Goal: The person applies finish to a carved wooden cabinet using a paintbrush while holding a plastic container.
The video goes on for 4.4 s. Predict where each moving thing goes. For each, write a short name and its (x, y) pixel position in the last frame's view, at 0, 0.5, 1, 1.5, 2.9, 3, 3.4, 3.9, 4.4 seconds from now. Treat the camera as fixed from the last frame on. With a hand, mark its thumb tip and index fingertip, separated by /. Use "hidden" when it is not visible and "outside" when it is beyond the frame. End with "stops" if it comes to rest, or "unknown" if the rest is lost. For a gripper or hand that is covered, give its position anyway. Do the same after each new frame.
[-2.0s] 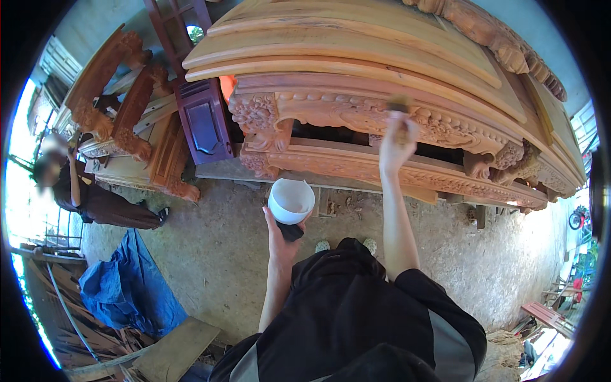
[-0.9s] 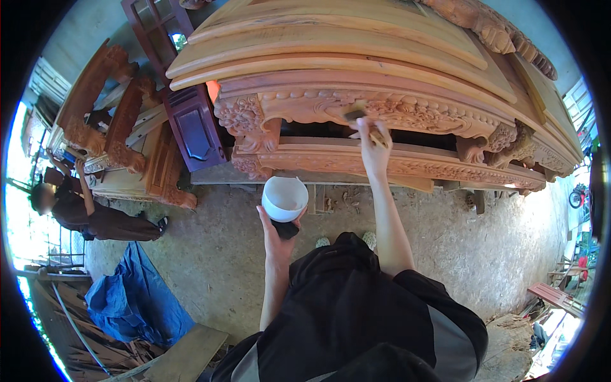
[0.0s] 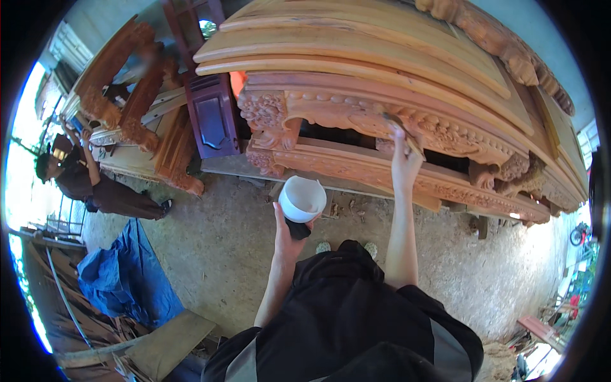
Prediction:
wooden-handled paintbrush: (402, 130) (421, 138) (410, 129) (437, 146) (444, 150) (452, 149) (471, 153) (480, 151) (491, 159)
white plastic container: (302, 202) (305, 208) (299, 211) (307, 217) (349, 206) (346, 211) (353, 212) (369, 209) (369, 207)
left hand: (275, 203)/(301, 197) (278, 214)/(300, 208) (274, 218)/(296, 211) (279, 224)/(302, 217) (318, 215)/(341, 208) (318, 222)/(339, 213) (328, 219)/(344, 208) (345, 212)/(357, 203) (347, 211)/(360, 203)
right hand: (396, 133)/(399, 128) (419, 136)/(417, 136) (411, 130)/(411, 126) (431, 144)/(432, 143) (447, 150)/(447, 151) (452, 150)/(451, 151) (471, 153)/(470, 155) (480, 151)/(480, 157) (490, 158)/(490, 161)

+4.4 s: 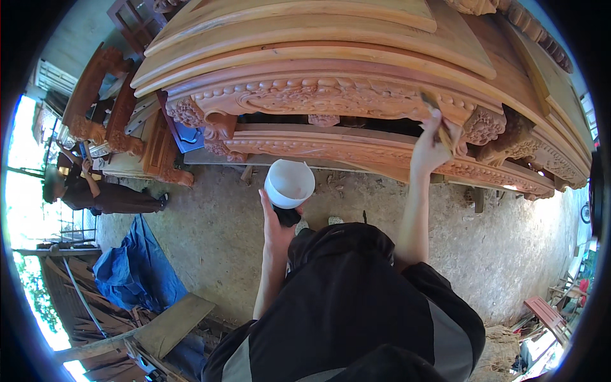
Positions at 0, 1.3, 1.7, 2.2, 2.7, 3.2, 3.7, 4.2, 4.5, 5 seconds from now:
wooden-handled paintbrush: (435, 114) (435, 106) (437, 109) (384, 114) (382, 110) (401, 120) (455, 136) (432, 116) (455, 112) (503, 133)
white plastic container: (289, 185) (279, 183) (275, 177) (289, 168) (275, 174) (290, 162) (298, 153) (311, 155) (319, 167) (308, 189)
left hand: (261, 191)/(283, 181) (253, 195)/(275, 183) (247, 185)/(271, 172) (255, 179)/(279, 167) (241, 185)/(266, 171) (256, 170)/(281, 158) (267, 157)/(294, 147) (281, 158)/(308, 150) (288, 169)/(313, 162) (281, 200)/(304, 186)
right hand: (433, 113)/(436, 117) (429, 99)/(430, 103) (434, 102)/(434, 102) (386, 107)/(383, 117) (377, 111)/(383, 117) (398, 121)/(403, 127) (450, 139)/(452, 136) (432, 122)/(435, 118) (450, 116)/(453, 113) (491, 127)/(496, 124)

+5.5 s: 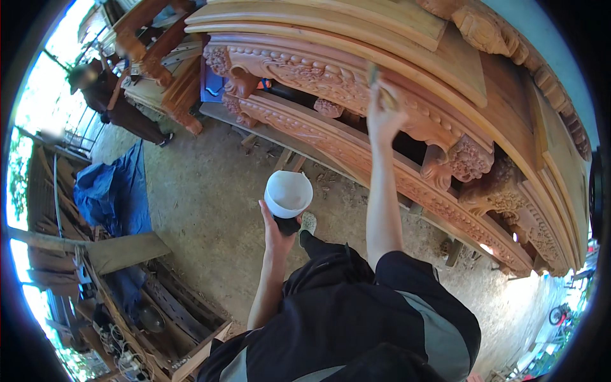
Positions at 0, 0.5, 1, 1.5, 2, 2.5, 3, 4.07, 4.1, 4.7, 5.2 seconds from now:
wooden-handled paintbrush: (378, 84) (462, 130) (316, 59) (219, 46) (334, 71) (430, 129) (321, 125) (335, 135) (341, 138) (385, 161) (288, 115)
white plastic container: (288, 195) (280, 204) (262, 177) (222, 172) (234, 149) (254, 140) (251, 142) (239, 162) (238, 162) (236, 151) (227, 161)
left hand: (258, 202)/(282, 191) (252, 213)/(276, 201) (234, 186)/(256, 177) (199, 185)/(220, 172) (209, 154)/(232, 147) (227, 138)/(252, 137) (224, 140)/(249, 138) (213, 161)/(237, 158) (213, 160)/(237, 158) (213, 150)/(237, 147) (201, 164)/(224, 159)
right hand: (383, 90)/(385, 87) (457, 121)/(460, 124) (312, 61)/(313, 58) (217, 48)/(217, 46) (336, 80)/(337, 74) (426, 135)/(429, 129) (322, 130)/(323, 124) (334, 131)/(335, 129) (342, 137)/(343, 135) (378, 165)/(379, 161) (283, 120)/(283, 118)

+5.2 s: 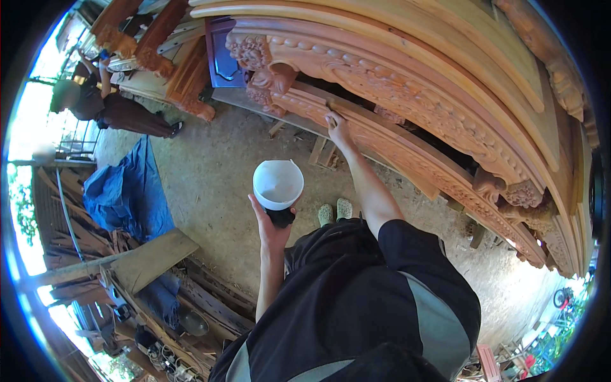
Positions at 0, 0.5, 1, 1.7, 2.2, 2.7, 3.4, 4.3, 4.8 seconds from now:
wooden-handled paintbrush: (330, 110) (416, 152) (398, 143) (339, 99) (293, 95) (312, 130) (481, 165) (486, 172) (494, 180)
white plastic container: (278, 185) (281, 183) (281, 180) (265, 211) (267, 215) (273, 199) (335, 164) (305, 170) (352, 180)
left hand: (248, 195)/(272, 180) (253, 190)/(278, 177) (251, 190)/(275, 175) (241, 233)/(257, 213) (245, 233)/(262, 213) (249, 215)/(266, 196) (303, 158)/(327, 158) (277, 172)/(303, 163) (326, 182)/(345, 171)
right hand: (326, 116)/(325, 114) (420, 153)/(420, 150) (390, 153)/(390, 146) (325, 103)/(325, 99) (298, 96)/(296, 95) (311, 133)/(312, 132) (479, 163)/(478, 167) (484, 172)/(487, 171) (487, 183)/(490, 183)

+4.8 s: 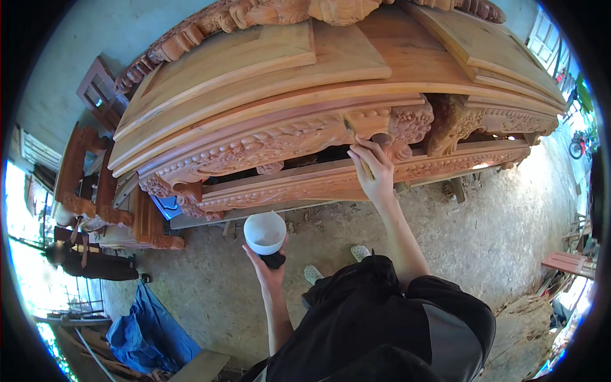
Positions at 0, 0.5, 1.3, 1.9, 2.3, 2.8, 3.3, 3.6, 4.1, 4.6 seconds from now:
wooden-handled paintbrush: (356, 143) (382, 138) (425, 130) (390, 146) (403, 140) (406, 143) (416, 141) (404, 146) (406, 150) (415, 142)
white plastic container: (265, 234) (336, 222) (338, 219) (334, 221) (330, 222) (332, 221) (331, 222) (333, 223) (330, 228) (335, 223)
left hand: (243, 246)/(260, 231) (311, 234)/(328, 220) (314, 230)/(330, 218) (311, 233)/(324, 220) (307, 234)/(324, 221) (310, 234)/(323, 221) (308, 236)/(323, 223) (310, 237)/(326, 224) (308, 243)/(320, 228) (311, 237)/(328, 224)
right hand: (352, 152)/(355, 149) (382, 148)/(385, 143) (421, 138)/(426, 143) (386, 150)/(390, 150) (403, 148)/(407, 150) (408, 145)/(411, 148) (414, 149)/(418, 150) (402, 160)/(408, 158) (404, 159)/(409, 156) (418, 149)/(420, 149)

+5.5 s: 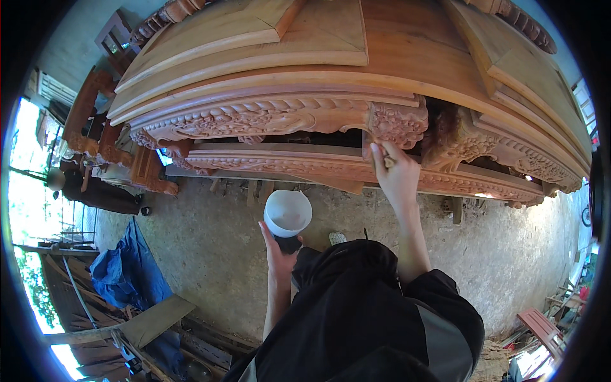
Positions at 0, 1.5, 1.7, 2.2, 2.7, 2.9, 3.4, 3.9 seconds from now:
wooden-handled paintbrush: (376, 145) (417, 150) (411, 151) (414, 152) (420, 155) (397, 162) (398, 159) (406, 163)
right hand: (374, 150)/(380, 139) (412, 151)/(417, 162) (413, 152)/(417, 164) (416, 156)/(415, 161) (418, 159)/(416, 164) (401, 165)/(402, 168) (398, 166)/(400, 167) (404, 166)/(404, 169)

